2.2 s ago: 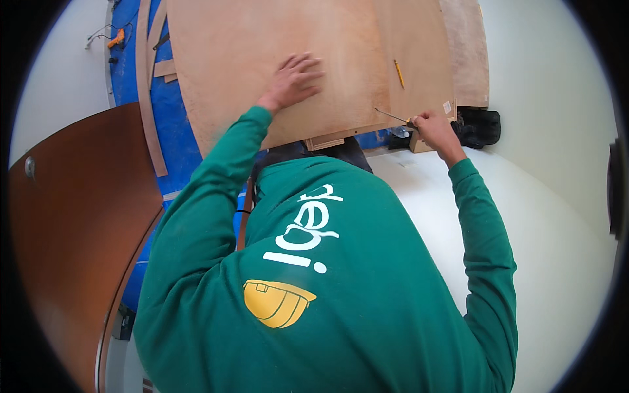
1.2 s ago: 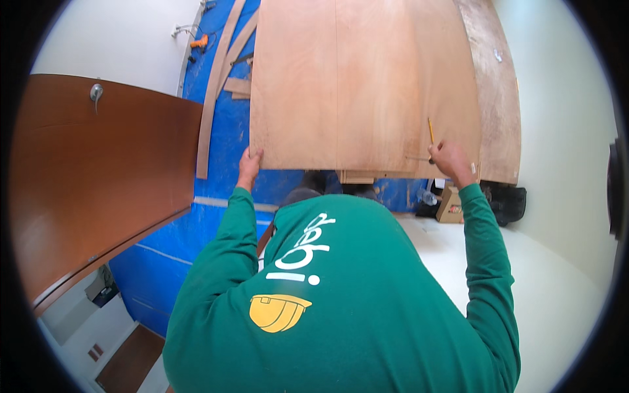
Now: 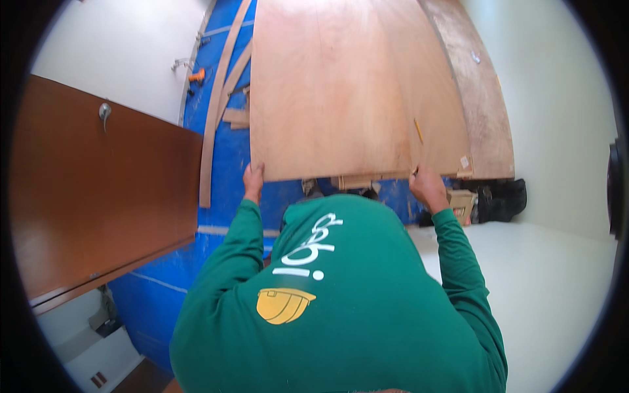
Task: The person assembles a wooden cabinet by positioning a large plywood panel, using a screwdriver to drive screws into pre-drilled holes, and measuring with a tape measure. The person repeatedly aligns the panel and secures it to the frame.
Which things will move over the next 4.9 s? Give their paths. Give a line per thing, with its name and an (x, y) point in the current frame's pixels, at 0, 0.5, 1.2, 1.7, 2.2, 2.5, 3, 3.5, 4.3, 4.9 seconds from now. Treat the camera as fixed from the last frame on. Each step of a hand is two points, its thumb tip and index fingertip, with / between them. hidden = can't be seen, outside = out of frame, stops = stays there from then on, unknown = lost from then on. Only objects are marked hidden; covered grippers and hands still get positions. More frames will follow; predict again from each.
screwdriver with black and yellow handle: (416, 171) (411, 179) (412, 160) (416, 159) (419, 162) (415, 159) (414, 157) (417, 158) stops
large plywood panel: (326, 81) (324, 103) (320, 113) stops
left hand: (262, 162)/(258, 159) (262, 162)/(255, 160) (300, 166)/(281, 145) (331, 177)/(307, 145) (332, 176)/(309, 144) unknown
right hand: (412, 176)/(418, 174) (413, 191)/(419, 183) (422, 162)/(422, 163) (425, 161)/(425, 160) (424, 164)/(431, 166) (423, 161)/(426, 161) (422, 159)/(424, 155) (427, 161)/(428, 159) (427, 159)/(431, 165) (424, 160)/(428, 165)

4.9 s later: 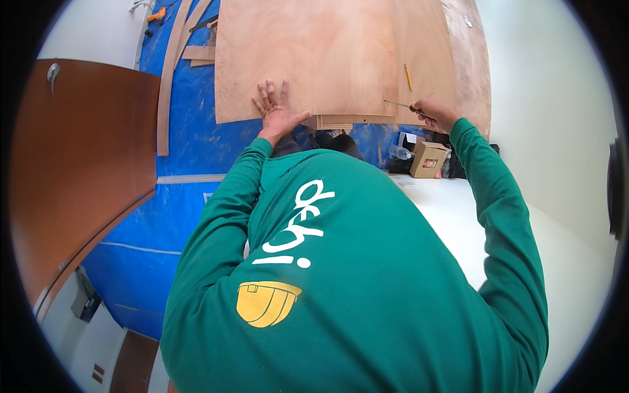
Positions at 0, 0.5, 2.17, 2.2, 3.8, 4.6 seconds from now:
screwdriver with black and yellow handle: (411, 108) (409, 109) (380, 154) (377, 154) (370, 168) (371, 168)
left hand: (308, 115)/(284, 79) (307, 116)/(284, 80) (448, 88)/(437, 78) (448, 87)/(437, 78) (442, 98)/(436, 88) (445, 98)/(439, 88)
right hand: (413, 109)/(416, 115) (414, 112)/(415, 116) (390, 145)/(387, 148) (388, 146)/(386, 148) (383, 158)/(380, 159) (381, 160)/(377, 161)

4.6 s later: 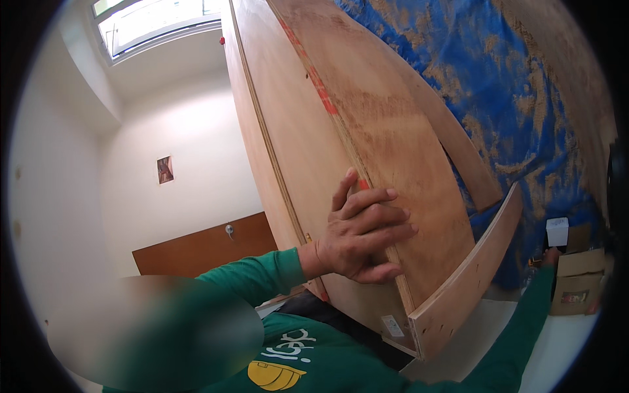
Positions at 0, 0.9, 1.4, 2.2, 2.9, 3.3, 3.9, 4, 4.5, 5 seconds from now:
screwdriver with black and yellow handle: (536, 262) (517, 336) (320, 346) (317, 300) (311, 235) (325, 235) (326, 254) (324, 259) (275, 136) (272, 127)
left hand: (401, 270)/(409, 231) (406, 280)/(433, 236) (288, 298)/(311, 279) (293, 267)/(299, 260) (300, 248)/(304, 244) (290, 245)/(297, 240) (281, 198)/(285, 197) (275, 189)/(279, 189) (274, 168)/(279, 168) (262, 145)/(265, 145)
right hand: (553, 246)/(550, 248) (543, 319)/(539, 322) (313, 315)/(321, 318) (310, 287)/(316, 285) (308, 236)/(315, 232) (322, 234)/(329, 230) (324, 246)/(333, 242) (322, 247)/(331, 244) (276, 143)/(279, 141) (270, 129)/(276, 128)

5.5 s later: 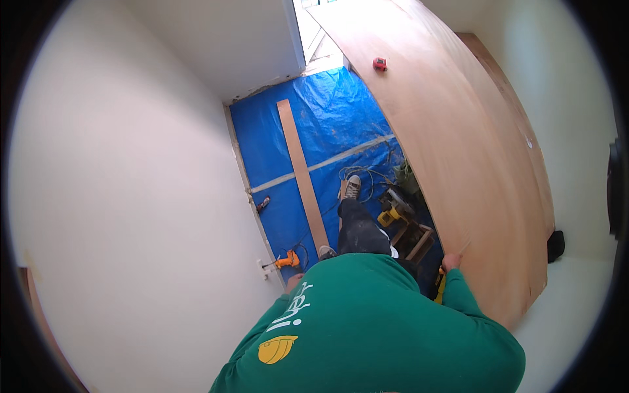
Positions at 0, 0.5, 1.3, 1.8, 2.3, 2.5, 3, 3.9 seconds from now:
screwdriver with black and yellow handle: (457, 255) (460, 195) (415, 182) (398, 170) (379, 161) hidden hidden (398, 49)
large plywood panel: (452, 147) (452, 147) (452, 147) (452, 147) (452, 147) (452, 147) (400, 105) (404, 112)
left hand: (306, 271)/(304, 271) (281, 184)/(280, 182) (254, 110)/(258, 106) (293, 51)/(298, 51) (333, 5)/(329, 9) (347, 8)/(342, 12) (350, 13)/(347, 18) (353, 12)/(353, 17)
right hand: (448, 256)/(453, 258) (456, 194)/(458, 196) (416, 169)/(417, 173) (404, 161)/(411, 169) (389, 152)/(391, 156) (359, 151)/(360, 155) (339, 113)/(340, 117) (393, 48)/(397, 54)

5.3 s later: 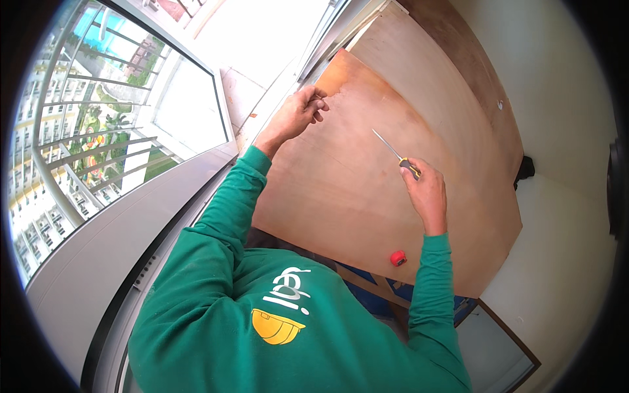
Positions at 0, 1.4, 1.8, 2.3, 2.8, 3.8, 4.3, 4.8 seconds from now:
screwdriver with black and yellow handle: (404, 162) hidden (416, 95) (411, 84) (396, 66) (406, 80) stops
left hand: (319, 103)/(327, 92) (361, 69)/(360, 66) (364, 73)/(362, 69) (364, 75)/(366, 71) (365, 78)/(366, 75) (370, 80)/(367, 78) stops
right hand: (406, 169)/(412, 164) (385, 156)/(383, 156) (421, 103)/(422, 104) (417, 88)/(418, 87) (405, 68)/(417, 70) (418, 86)/(423, 85) (409, 76)/(417, 91) (411, 74)/(416, 82)

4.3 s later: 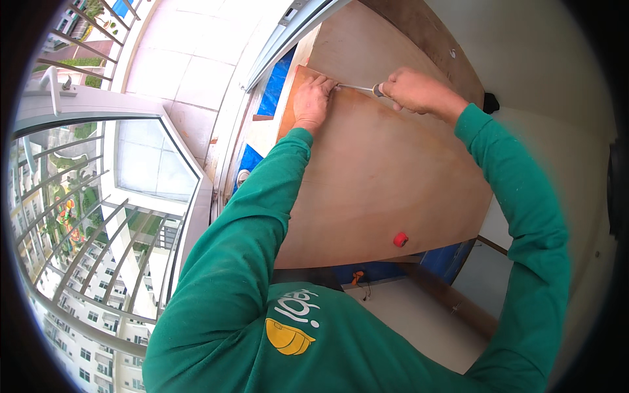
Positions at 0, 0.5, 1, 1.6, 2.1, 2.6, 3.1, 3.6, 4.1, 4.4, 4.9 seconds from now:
screwdriver with black and yellow handle: (376, 89) (381, 89) (379, 84) (377, 87) (379, 95) (391, 88) (382, 85) (372, 85) (373, 84) (380, 84) (381, 85)
right hand: (386, 88)/(395, 100) (386, 85)/(393, 92) (382, 85)/(387, 87) (388, 96)/(389, 83) (385, 98)/(393, 106) (402, 93)/(400, 90) (396, 91)/(395, 88) (381, 89)/(383, 76) (388, 87)/(385, 75) (389, 86)/(389, 82) (387, 93)/(392, 92)

